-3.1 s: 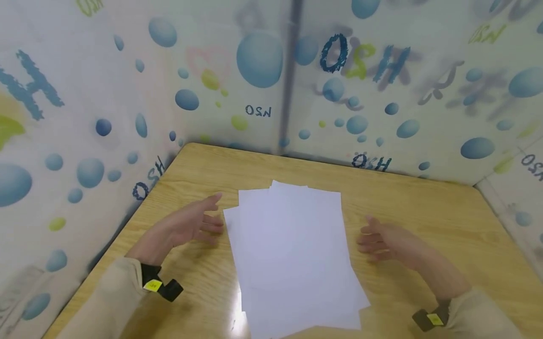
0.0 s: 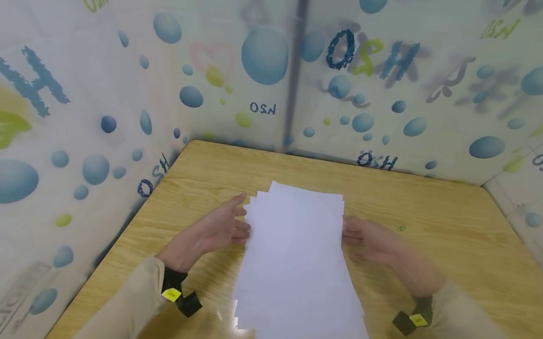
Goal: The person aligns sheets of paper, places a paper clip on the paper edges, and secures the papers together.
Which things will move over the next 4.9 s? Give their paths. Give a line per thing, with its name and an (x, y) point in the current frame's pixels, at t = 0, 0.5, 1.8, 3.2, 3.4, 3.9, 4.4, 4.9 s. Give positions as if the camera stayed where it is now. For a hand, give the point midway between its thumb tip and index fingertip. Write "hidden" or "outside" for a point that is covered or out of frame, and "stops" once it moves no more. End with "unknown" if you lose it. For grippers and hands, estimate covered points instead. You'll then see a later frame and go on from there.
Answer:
left hand: (241, 204) (236, 203) (250, 214) (259, 233) (259, 234) stops
right hand: (338, 222) (340, 221) (331, 230) (330, 232) (327, 231) (324, 231) (319, 226) (324, 239)

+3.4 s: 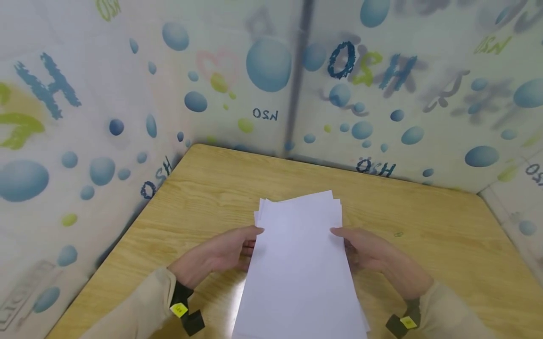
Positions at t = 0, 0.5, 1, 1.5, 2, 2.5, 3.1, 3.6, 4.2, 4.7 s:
stack of white paper sheets: (300, 266) (299, 265) (299, 266) (300, 268) (308, 261) (313, 242) (339, 177) (340, 163) (340, 170) (339, 171)
left hand: (260, 236) (262, 236) (261, 237) (261, 239) (254, 243) (275, 233) (285, 199) (291, 180) stops
right hand: (327, 234) (324, 234) (319, 230) (324, 242) (335, 233) (346, 218) (370, 197) (368, 183) stops

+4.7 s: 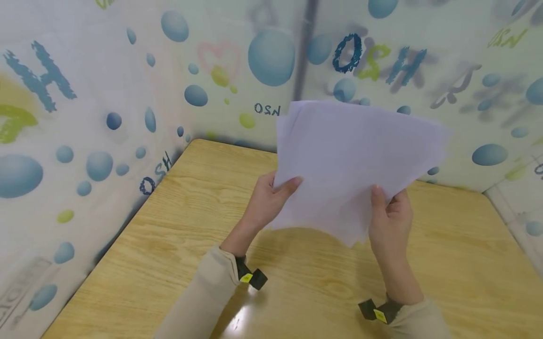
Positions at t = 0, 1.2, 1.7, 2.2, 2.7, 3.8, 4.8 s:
stack of white paper sheets: (344, 169) (335, 174) (335, 172) (334, 176) (334, 174) (337, 176) (339, 181)

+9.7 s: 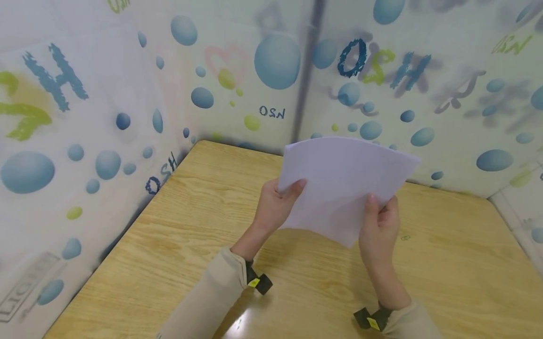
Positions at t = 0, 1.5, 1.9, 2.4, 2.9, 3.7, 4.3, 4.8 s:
stack of white paper sheets: (339, 186) (323, 218) (322, 226) (315, 246) (313, 257) stops
left hand: (300, 185) (297, 192) (295, 199) (289, 208) (287, 212) stops
right hand: (368, 191) (363, 190) (357, 197) (344, 212) (339, 220) (338, 223) (342, 224) (415, 231)

